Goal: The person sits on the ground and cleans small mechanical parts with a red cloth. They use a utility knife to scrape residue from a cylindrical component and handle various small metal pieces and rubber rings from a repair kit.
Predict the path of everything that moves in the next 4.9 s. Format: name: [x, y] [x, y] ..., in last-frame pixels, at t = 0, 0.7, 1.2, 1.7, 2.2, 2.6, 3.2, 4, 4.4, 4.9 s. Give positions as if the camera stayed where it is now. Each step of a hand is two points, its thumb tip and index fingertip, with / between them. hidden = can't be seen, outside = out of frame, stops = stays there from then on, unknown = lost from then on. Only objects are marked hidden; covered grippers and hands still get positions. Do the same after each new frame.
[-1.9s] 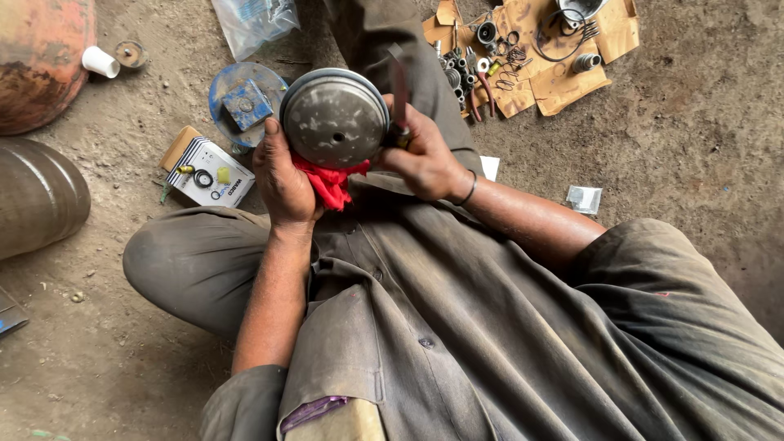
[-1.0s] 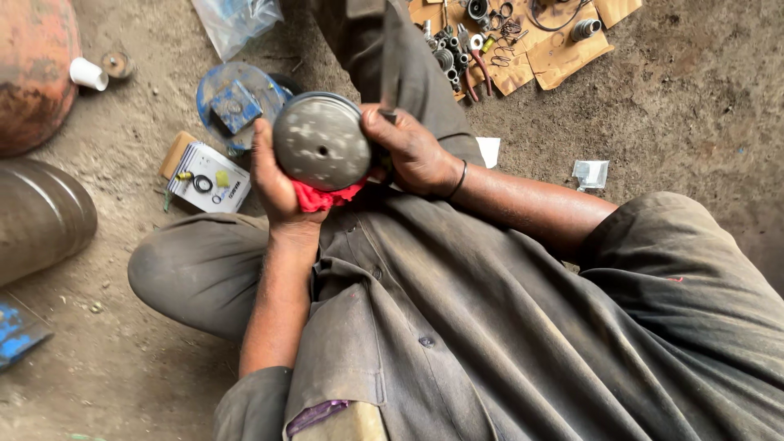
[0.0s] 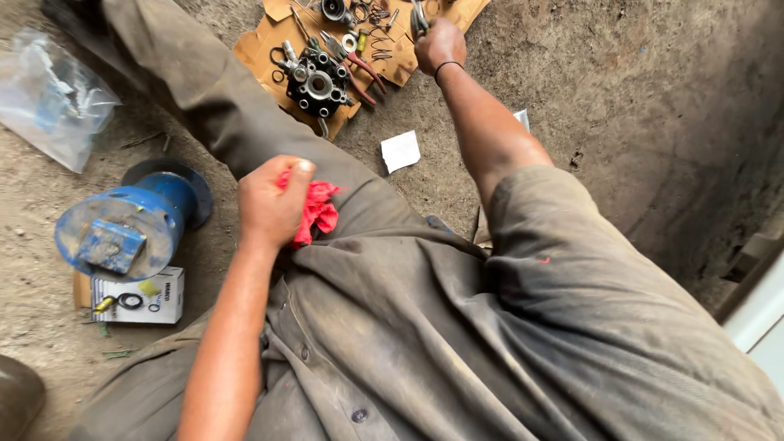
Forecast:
red cloth: [316, 208] [324, 194] [323, 198] [317, 200] [309, 218] [291, 221] [164, 306] [185, 354] [215, 336] [190, 355]
knife with yellow and black handle: [354, 97] [410, 54] [413, 32] [368, 24] [355, 30] [338, 60] [198, 241] [170, 336] [176, 344] [166, 324]
small silver-white ring bushing: [349, 42] [349, 42] [349, 42] [349, 42] [323, 80] [299, 114] [248, 188] hidden hidden [218, 220]
left hand: [305, 164]/[306, 167] [316, 151]/[315, 156] [316, 155]/[315, 160] [309, 156]/[310, 162] [305, 171]/[307, 177] [243, 177]/[263, 184] [102, 333]/[133, 285] [131, 367]/[168, 329] [152, 320]/[189, 304] [125, 357]/[150, 328]
right hand: [422, 34]/[424, 28] [407, 72]/[408, 71] [406, 43]/[418, 35] [368, 38]/[365, 28] [364, 42]/[367, 34] [315, 79]/[317, 80] [191, 287]/[192, 285] [182, 359]/[174, 362] [187, 349]/[176, 341] [175, 355]/[146, 330]

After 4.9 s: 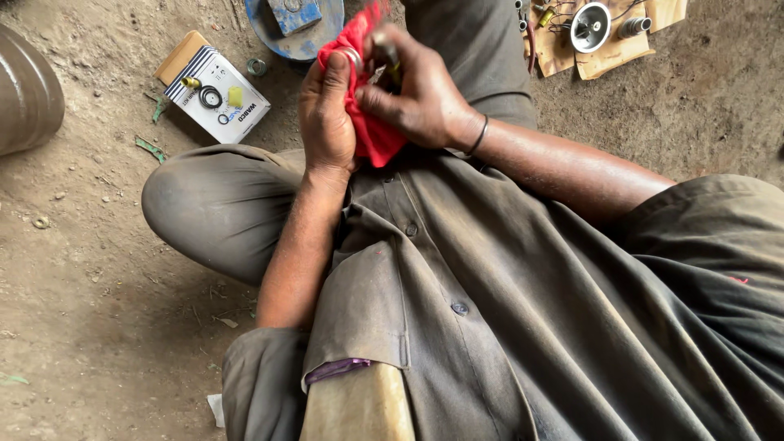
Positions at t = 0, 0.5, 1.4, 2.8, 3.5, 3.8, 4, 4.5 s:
red cloth: [368, 104] [382, 76] [381, 125] [372, 138] [365, 125] [361, 138] [365, 146] [377, 143]
knife with yellow and black handle: [382, 51] [429, 15] [384, 35] [400, 28] [394, 38] [375, 63] [362, 68] [372, 52]
small silver-white ring bushing: [350, 59] [352, 55] hidden [367, 69] [335, 83] [333, 93] [336, 95] [350, 82]
left hand: [331, 49]/[357, 48] [346, 57]/[355, 50] [353, 70]/[362, 49] [350, 84]/[372, 53] [316, 78]/[349, 63] [309, 77]/[343, 76] [318, 79]/[356, 82] [354, 90]/[364, 66]
right hand: [357, 93]/[359, 44] [393, 53]/[393, 39] [372, 64]/[359, 56] [379, 57]/[371, 59] [373, 73]/[368, 57] [360, 93]/[364, 84] [353, 98]/[360, 84] [359, 74]/[366, 68]

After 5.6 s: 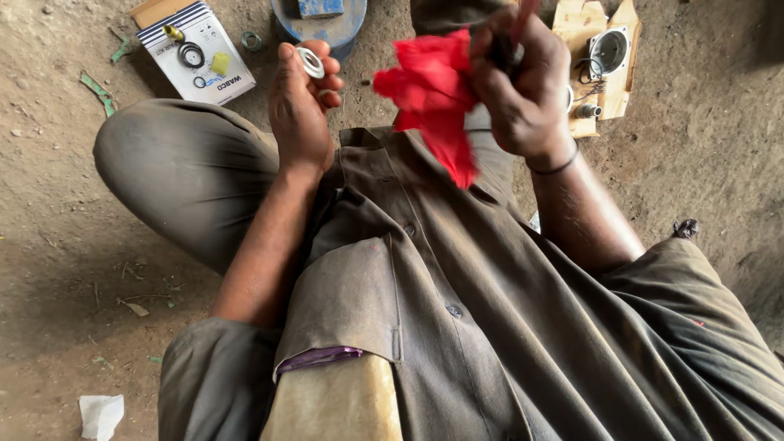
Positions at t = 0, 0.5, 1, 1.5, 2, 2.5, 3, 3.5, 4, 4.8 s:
red cloth: [431, 96] [369, 106] [367, 100] [370, 99] [370, 106] [358, 79] [356, 112] [368, 127] [386, 143] [347, 123]
knife with yellow and black handle: [514, 39] [382, 59] [402, 76] [400, 103] [412, 108] [403, 108] [410, 112] [421, 130] [427, 149] hidden
small silver-white ring bushing: [309, 62] [321, 68] [333, 73] [340, 69] [352, 76] [359, 72] [365, 100] [385, 140] [393, 151] [353, 96]
left hand: [279, 52]/[323, 50] [348, 67]/[378, 90] [348, 69]/[365, 62] [334, 73]/[349, 37] [362, 87]/[366, 55] [375, 83]/[359, 49] [367, 111]/[373, 77] [384, 150]/[391, 119] [391, 165]/[404, 144] [352, 126]/[358, 75]
right hand: [481, 65]/[481, 54] [378, 84]/[387, 70] [416, 96]/[416, 77] [416, 124]/[416, 109] [430, 127]/[430, 112] [420, 125]/[398, 124] [430, 120]/[422, 143] [443, 124]/[453, 136] [433, 158]/[422, 152] [393, 131]/[386, 158]

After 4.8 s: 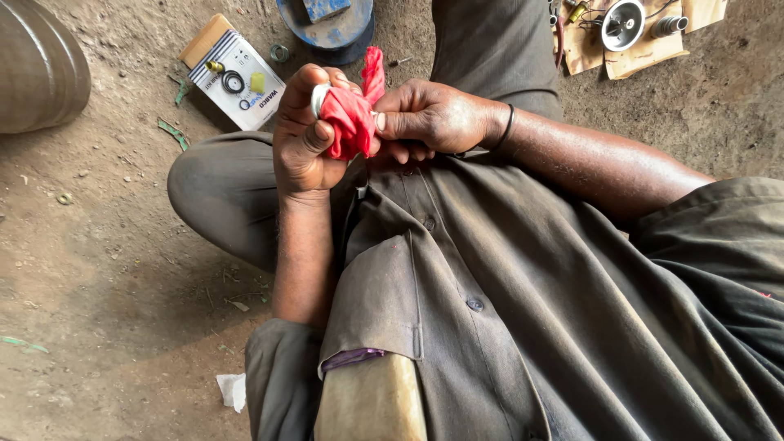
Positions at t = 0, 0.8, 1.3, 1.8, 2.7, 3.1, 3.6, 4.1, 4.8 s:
red cloth: [350, 115] [341, 139] [315, 212] [313, 227] stops
knife with yellow and black handle: hidden [379, 135] [321, 139] [320, 103] [337, 114] [323, 24] [381, 50] [371, 54] [357, 61]
small silver-white ring bushing: [320, 100] [272, 92] [311, 241] hidden hidden hidden [353, 88] [354, 93] [342, 94]
thin black rubber O-ring: [244, 104] [244, 104] [244, 104] [244, 104] hidden hidden [360, 83] hidden hidden
left hand: [324, 132]/[322, 77] [247, 101]/[276, 75] [315, 233]/[323, 228] unknown
right hand: [374, 123]/[376, 151] [390, 133]/[391, 126] [345, 159]/[341, 148] [329, 131]/[333, 130] [344, 135]/[343, 132] [330, 68]/[331, 61] [369, 81]/[370, 86] [361, 97]/[373, 91] [350, 84]/[361, 75]

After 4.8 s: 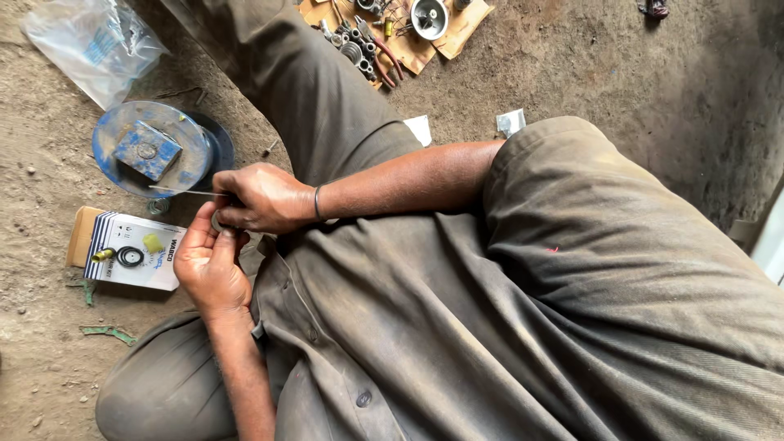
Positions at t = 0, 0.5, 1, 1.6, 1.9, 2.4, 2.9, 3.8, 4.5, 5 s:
knife with yellow and black handle: [214, 194] [213, 201] [208, 193] [205, 211] [211, 203] [221, 191] [225, 179] [248, 174] [195, 181] [252, 166]
small silver-white ring bushing: [224, 223] [226, 227] [216, 227] [218, 232] [211, 238] [229, 230] [235, 219] [153, 176] stops
left hand: [229, 226]/[214, 203] [236, 225]/[221, 202] [214, 231]/[203, 207] [198, 230]/[197, 214] [185, 224]/[187, 218] [207, 231]/[213, 216] [232, 219]/[228, 206] [134, 180]/[108, 171] [206, 174]/[222, 174] [238, 153]/[254, 154]
right hand: [221, 218]/[227, 200] [223, 222]/[222, 208] [217, 221]/[217, 210] [221, 223]/[221, 220] [211, 219]/[214, 220] [233, 210]/[241, 222] [228, 199]/[244, 211] [249, 196]/[257, 198] [260, 180]/[245, 163] [327, 29]/[321, 10]

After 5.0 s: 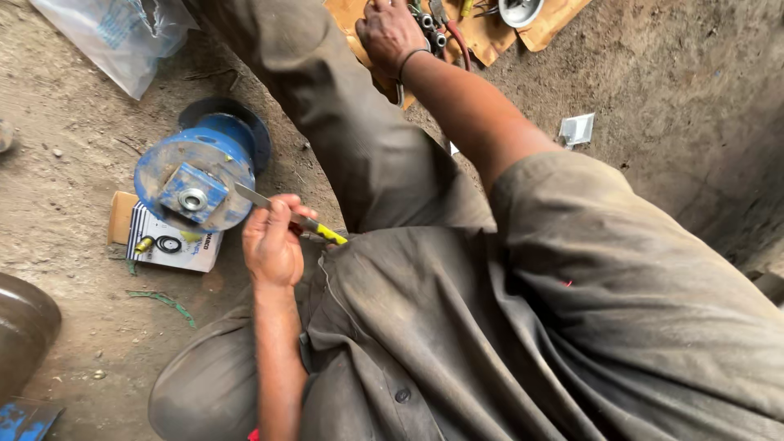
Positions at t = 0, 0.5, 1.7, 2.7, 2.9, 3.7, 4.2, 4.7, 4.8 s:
knife with yellow and black handle: [288, 214] [288, 217] [247, 327] [135, 261] [152, 248] [130, 361] [178, 359] [186, 355] [180, 359]
brass valve stem with black base: [145, 244] [145, 244] [145, 244] [145, 244] [145, 255] [151, 337] [191, 362] [182, 338] [182, 338]
left hand: [276, 202]/[291, 201] [273, 199]/[294, 205] [258, 312]/[252, 308] [158, 260]/[153, 269] [172, 253]/[168, 259] [142, 338]/[150, 314] [178, 361]/[195, 316] [183, 350]/[213, 320] [176, 349]/[200, 320]

